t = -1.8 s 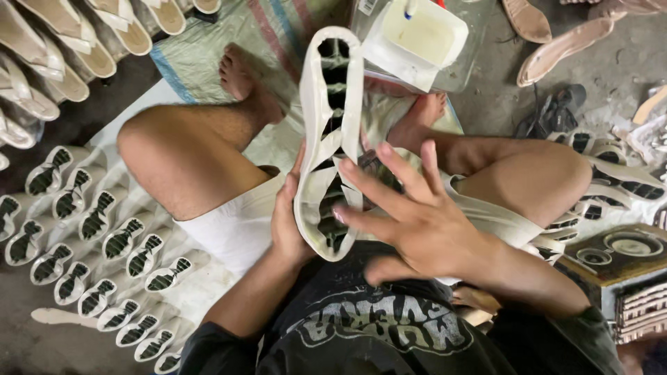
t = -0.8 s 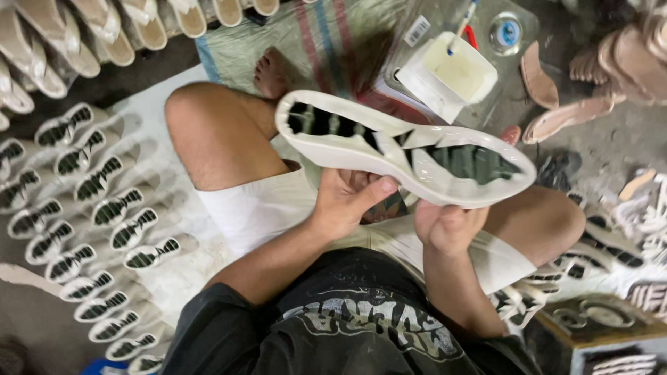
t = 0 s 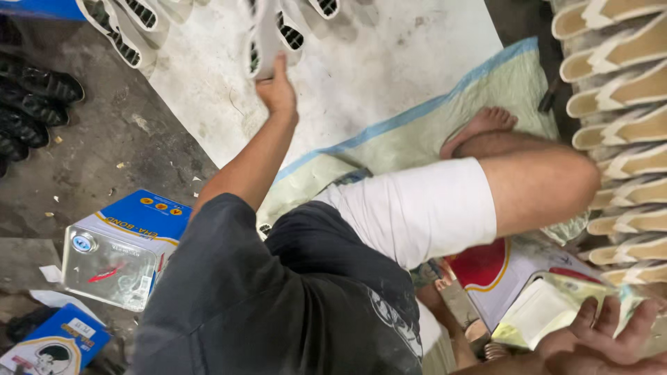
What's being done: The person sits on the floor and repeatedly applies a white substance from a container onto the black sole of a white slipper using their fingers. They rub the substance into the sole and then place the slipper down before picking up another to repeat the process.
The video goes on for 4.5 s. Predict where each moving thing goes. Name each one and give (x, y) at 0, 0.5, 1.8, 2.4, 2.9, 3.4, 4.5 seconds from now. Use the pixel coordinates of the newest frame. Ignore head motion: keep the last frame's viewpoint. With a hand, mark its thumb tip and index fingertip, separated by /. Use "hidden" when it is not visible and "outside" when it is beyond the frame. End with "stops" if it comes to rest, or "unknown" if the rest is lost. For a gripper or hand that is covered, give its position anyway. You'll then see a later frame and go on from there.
white wedge slipper with black ribbed sole: (263, 36) (260, 42) hidden hidden (320, 218) stops
white wedge slipper with black ribbed sole: hidden hidden (300, 256) (315, 336) (382, 300) (355, 301) (356, 343)
left hand: (286, 47)/(280, 50) (286, 45)/(258, 52) (551, 279)/(588, 277) (407, 363)/(440, 361) (414, 312)/(409, 301) (391, 309)/(384, 290) (385, 343)/(388, 319)
right hand: (646, 371)/outside outside (270, 240)/(267, 278) (281, 318)/(283, 363) (385, 370)/(404, 374) (419, 325)/(418, 310) (366, 369)/(400, 339)

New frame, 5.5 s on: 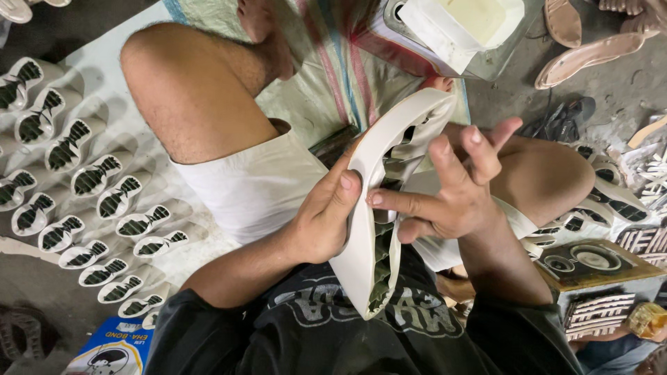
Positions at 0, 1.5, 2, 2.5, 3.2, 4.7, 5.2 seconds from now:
white wedge slipper with black ribbed sole: (384, 198) (327, 133) (366, 145) (371, 149) (357, 136) (356, 126) (355, 129)
left hand: (350, 179)/(379, 134) (292, 125)/(335, 128) (330, 149)/(347, 114) (336, 159)/(351, 115) (319, 146)/(333, 109) (326, 141)/(334, 99) (324, 138)/(335, 105)
right hand: (400, 246)/(369, 182) (481, 13)/(470, 17) (438, 201)/(378, 171) (416, 257)/(365, 192) (400, 276)/(360, 218) (395, 255)/(358, 191) (387, 263)/(352, 203)

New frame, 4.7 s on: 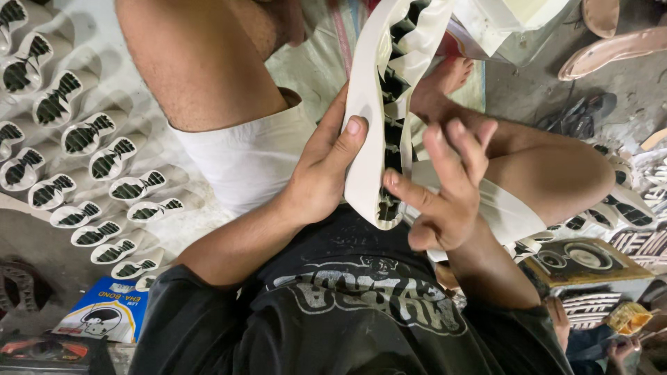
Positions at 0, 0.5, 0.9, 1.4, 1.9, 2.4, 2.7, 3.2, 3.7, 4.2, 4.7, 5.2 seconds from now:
white wedge slipper with black ribbed sole: (388, 109) (385, 113) (388, 115) (391, 147) (380, 106) (320, 132) (348, 151) (381, 171) (378, 177) (380, 185) (382, 177) (364, 159)
left hand: (357, 122)/(365, 77) (354, 120)/(365, 84) (353, 118)/(372, 93) (345, 124)/(381, 125) (253, 75)/(328, 84) (245, 67)/(308, 55) (280, 91)/(339, 68) (336, 179)/(369, 113) (339, 173)/(373, 115) (337, 150)/(383, 111) (340, 137)/(384, 105) (343, 89)/(383, 102)
right hand: (416, 254)/(381, 181) (407, 262)/(373, 194) (409, 268)/(372, 208) (501, 156)/(635, 60) (464, 166)/(607, 77) (522, 14)/(511, 1) (539, 46)/(528, 58) (444, 234)/(429, 131) (412, 224)/(401, 140) (412, 230)/(391, 142) (424, 226)/(401, 133) (535, 58)/(512, 27)

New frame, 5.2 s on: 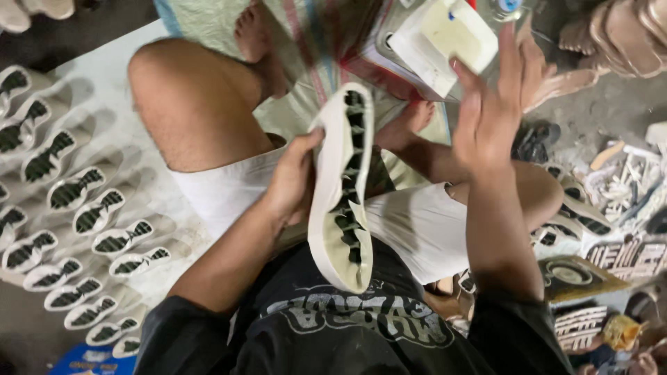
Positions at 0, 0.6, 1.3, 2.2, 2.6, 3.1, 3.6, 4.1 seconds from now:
white wedge slipper with black ribbed sole: (342, 187) (347, 197) (362, 198) (358, 178) (353, 177) (355, 182) (346, 191) (314, 155)
left hand: (319, 129)/(354, 139) (330, 154)/(357, 156) (345, 162)/(365, 137) (337, 161)/(338, 118) (333, 161)/(342, 115) (327, 163)/(339, 128) (327, 173)/(338, 140) (287, 128)/(331, 142)
right hand: (468, 99)/(449, 77) (469, 128)/(443, 119) (406, 222)/(381, 155) (386, 259)/(357, 202) (384, 266)/(353, 212) (391, 267)/(357, 197) (384, 250)/(372, 156) (438, 120)/(416, 102)

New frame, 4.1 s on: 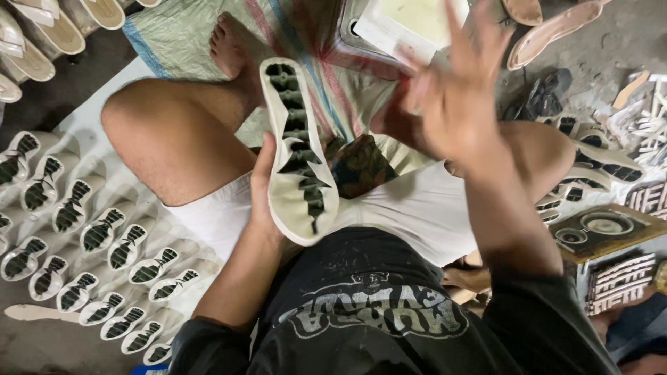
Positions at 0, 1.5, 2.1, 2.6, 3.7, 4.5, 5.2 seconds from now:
white wedge slipper with black ribbed sole: (298, 152) (326, 127) (328, 129) (325, 137) (348, 138) (311, 99) (327, 84)
left hand: (264, 132)/(313, 135) (298, 155)/(290, 108) (298, 157)/(289, 109) (291, 156)/(286, 111) (297, 139)/(350, 132) (283, 178)/(239, 118) (327, 183)/(269, 141)
right hand: (411, 88)/(388, 74) (372, 240)/(331, 190) (384, 256)/(335, 202) (374, 250)/(321, 201) (434, 154)/(507, 62) (451, 37)/outside (417, 152)/(359, 126)

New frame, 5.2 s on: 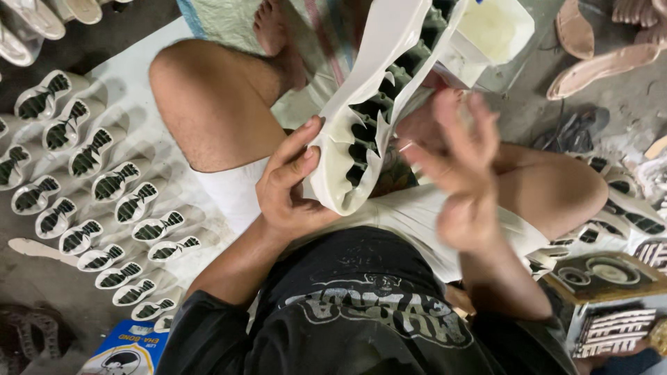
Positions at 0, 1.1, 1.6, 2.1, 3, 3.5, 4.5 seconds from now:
white wedge slipper with black ribbed sole: (384, 104) (406, 116) (360, 148) (344, 153) (358, 88) (185, 226) (210, 266)
left hand: (358, 200)/(315, 150) (358, 209)/(334, 139) (289, 148)/(305, 89) (278, 102)/(325, 92) (269, 124)/(316, 71) (167, 253)/(163, 234) (240, 239)/(244, 228)
right hand: (466, 191)/(407, 151) (395, 254)/(351, 187) (471, 242)/(414, 171) (375, 244)/(342, 163) (374, 196)/(556, 156) (426, 75)/outside outside

